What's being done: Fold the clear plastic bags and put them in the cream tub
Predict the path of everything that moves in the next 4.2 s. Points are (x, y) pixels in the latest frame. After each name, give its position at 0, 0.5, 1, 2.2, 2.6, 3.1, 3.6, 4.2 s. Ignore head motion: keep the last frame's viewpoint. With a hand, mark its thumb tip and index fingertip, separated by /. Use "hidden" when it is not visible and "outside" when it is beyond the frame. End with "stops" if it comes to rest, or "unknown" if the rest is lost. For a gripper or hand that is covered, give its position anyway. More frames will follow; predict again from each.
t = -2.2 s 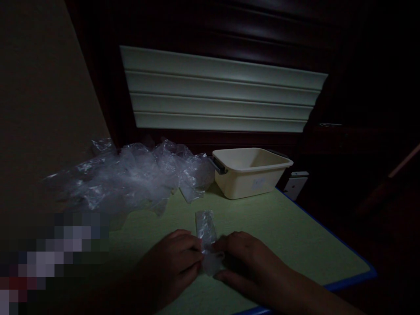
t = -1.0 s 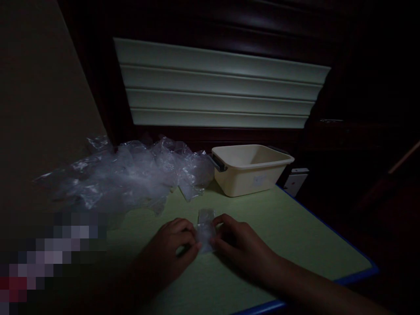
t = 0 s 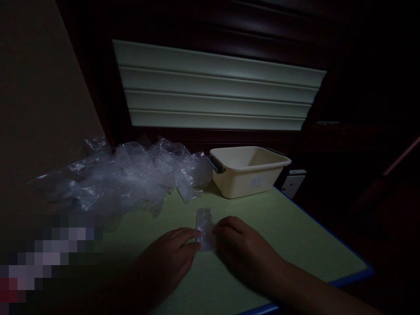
folded clear plastic bag: (205, 230) (206, 232) (206, 235) (210, 244) (209, 254) (203, 250) (202, 248) (201, 251)
left hand: (186, 249)/(203, 249) (188, 250)/(206, 246) (190, 252)/(206, 250) (192, 254)/(202, 262) (192, 252)/(201, 252) (185, 247)/(194, 242) (192, 252)/(193, 246) (190, 252)/(198, 257)
right hand: (219, 245)/(209, 240) (222, 251)/(209, 249) (218, 255)/(208, 246) (218, 268)/(210, 264) (215, 268)/(207, 254) (215, 260)/(209, 255) (217, 264)/(202, 266) (220, 263)/(199, 262)

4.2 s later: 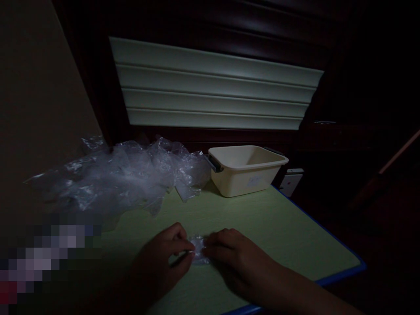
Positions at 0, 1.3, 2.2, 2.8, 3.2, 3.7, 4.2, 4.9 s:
folded clear plastic bag: (199, 249) (199, 246) (198, 246) (196, 247) (204, 244) (211, 239) (214, 243) (253, 153)
left hand: (188, 251)/(197, 255) (190, 256)/(197, 263) (186, 245)/(179, 261) (189, 240)/(186, 253) (199, 237)/(196, 247) (204, 236)/(202, 243) (204, 241)/(202, 246) (228, 172)/(233, 168)
right hand: (218, 261)/(197, 260) (208, 254)/(202, 258) (206, 255)/(202, 258) (204, 265)/(202, 261) (216, 246)/(210, 235) (218, 243)/(216, 222) (218, 234)/(222, 240) (260, 149)/(260, 156)

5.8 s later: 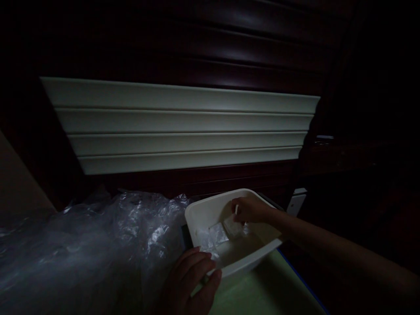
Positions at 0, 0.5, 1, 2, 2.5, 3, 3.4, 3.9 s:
folded clear plastic bag: (233, 227) (229, 227) (220, 223) hidden hidden hidden hidden hidden
clear plastic bag: hidden hidden hidden (124, 282) (119, 290) (130, 312) outside outside
left hand: (210, 277)/(221, 277) (209, 279)/(220, 277) (211, 282)/(223, 276) outside/(99, 314) outside/(105, 311) outside/(111, 307) outside/(117, 310) outside
right hand: (229, 218)/(229, 214) (223, 217)/(222, 212) (221, 216)/(219, 208) (126, 294)/(128, 270) (129, 295)/(131, 274) outside outside unknown

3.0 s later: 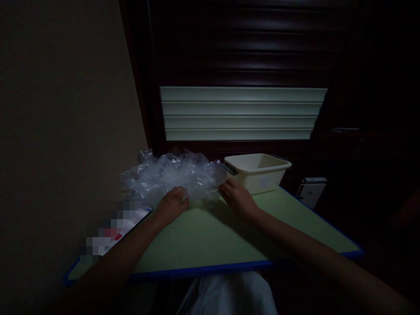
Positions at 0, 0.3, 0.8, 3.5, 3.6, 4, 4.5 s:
clear plastic bag: (202, 190) (203, 204) (212, 221) (205, 208) (204, 209) (210, 199) (214, 201)
left hand: (191, 198)/(191, 191) (194, 199)/(195, 191) (201, 198)/(201, 189) unknown

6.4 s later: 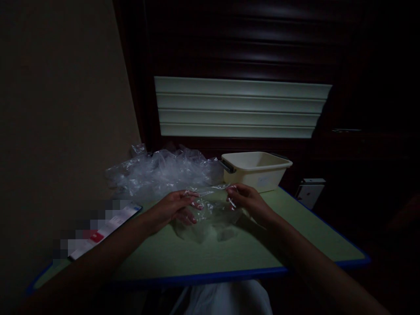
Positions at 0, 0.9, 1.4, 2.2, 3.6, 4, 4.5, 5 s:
clear plastic bag: (207, 213) (213, 228) (220, 229) (221, 230) (224, 221) (223, 224) (222, 221) (223, 228)
left hand: (197, 198)/(198, 197) (191, 205)/(191, 206) (198, 221)/(201, 211) (200, 223)/(202, 212) (185, 225)/(194, 232) (181, 234)/(195, 232) (185, 234)/(192, 236) (190, 230)/(192, 234)
right hand: (226, 190)/(224, 191) (228, 203)/(229, 199) (231, 203)/(233, 197) (228, 217)/(223, 210) (199, 259)/(201, 260) (204, 225)/(203, 236) (201, 253)/(199, 257) (205, 221)/(206, 229)

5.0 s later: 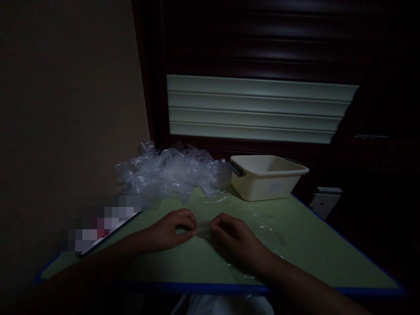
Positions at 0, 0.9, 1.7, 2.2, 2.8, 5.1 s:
clear plastic bag: (230, 234) (227, 242) (226, 244) (226, 245) (227, 229) (225, 236)
left hand: (195, 234)/(196, 238) (192, 225)/(196, 226) (198, 246)/(192, 251) (198, 245)/(191, 251) (205, 248)/(207, 254) unknown
right hand: (211, 226)/(211, 234) (212, 224)/(206, 227) (208, 233)/(207, 239) (221, 234)/(212, 236) (245, 295)/(229, 281) (229, 223)/(230, 232)

